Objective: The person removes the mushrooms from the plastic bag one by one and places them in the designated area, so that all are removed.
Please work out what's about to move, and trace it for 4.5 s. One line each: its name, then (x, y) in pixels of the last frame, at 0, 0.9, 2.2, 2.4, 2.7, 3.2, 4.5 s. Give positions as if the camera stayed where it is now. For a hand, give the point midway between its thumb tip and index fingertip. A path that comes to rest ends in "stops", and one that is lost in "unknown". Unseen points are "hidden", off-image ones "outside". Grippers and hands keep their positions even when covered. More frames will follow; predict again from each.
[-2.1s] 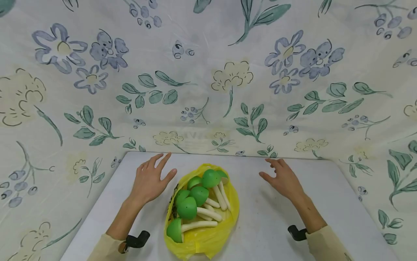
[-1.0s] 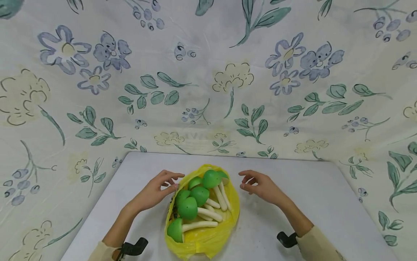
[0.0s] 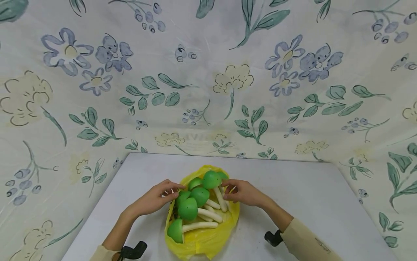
green-capped toy mushroom: (216, 190) (217, 190) (218, 188) (219, 188) (222, 188) (228, 183) (242, 176)
right hand: (211, 191) (207, 193) (209, 192) (210, 191) (213, 190) (219, 186) (231, 180)

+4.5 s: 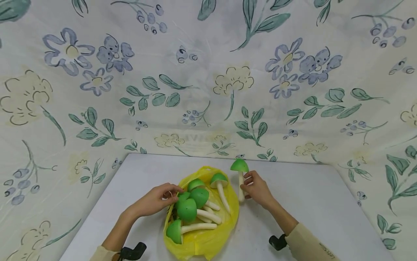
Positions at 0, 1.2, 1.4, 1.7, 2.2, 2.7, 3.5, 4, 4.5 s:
green-capped toy mushroom: (241, 178) (243, 184) (243, 184) (244, 184) (247, 184) (247, 184) (245, 183) (246, 183) (249, 183)
right hand: (231, 181) (232, 188) stops

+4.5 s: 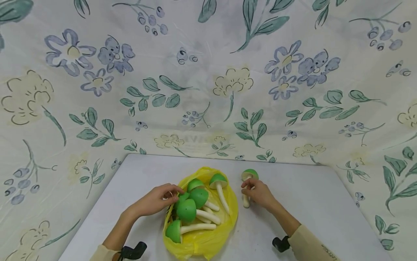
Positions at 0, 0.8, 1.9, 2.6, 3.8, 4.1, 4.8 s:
green-capped toy mushroom: (220, 191) (220, 191) (219, 191) (218, 192) (218, 184) (220, 182) (232, 180)
right hand: (231, 188) (216, 187) (211, 195) (210, 199) (209, 190) (211, 189) (222, 186)

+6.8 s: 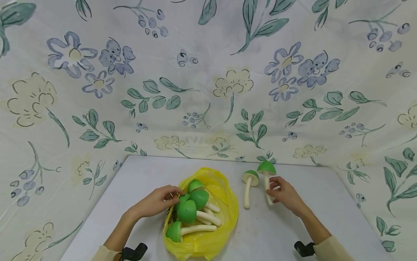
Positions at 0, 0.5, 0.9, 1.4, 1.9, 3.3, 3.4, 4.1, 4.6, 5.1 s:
green-capped toy mushroom: (267, 181) (269, 185) (269, 188) stops
right hand: (256, 185) (259, 188) (259, 192) stops

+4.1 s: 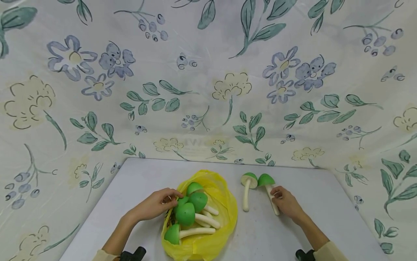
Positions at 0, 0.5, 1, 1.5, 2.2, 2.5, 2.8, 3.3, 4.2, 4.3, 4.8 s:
right hand: (261, 195) (260, 196) (260, 196) (259, 195) (240, 196) (230, 198) (216, 203) (203, 210) (196, 218) stops

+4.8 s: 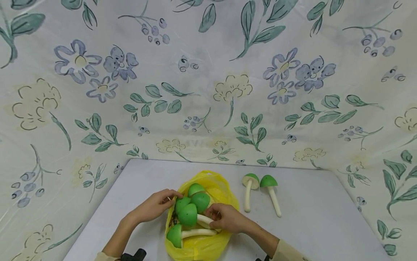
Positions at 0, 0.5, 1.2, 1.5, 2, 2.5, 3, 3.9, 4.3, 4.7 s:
green-capped toy mushroom: (198, 217) (198, 216) (207, 208) (213, 203) (230, 193) (250, 183) (268, 176) (290, 183) (292, 185) (292, 187)
right hand: (197, 220) (199, 217) (207, 211) (213, 207) (226, 198) (244, 189) (260, 183) (280, 189) (283, 192) (284, 193)

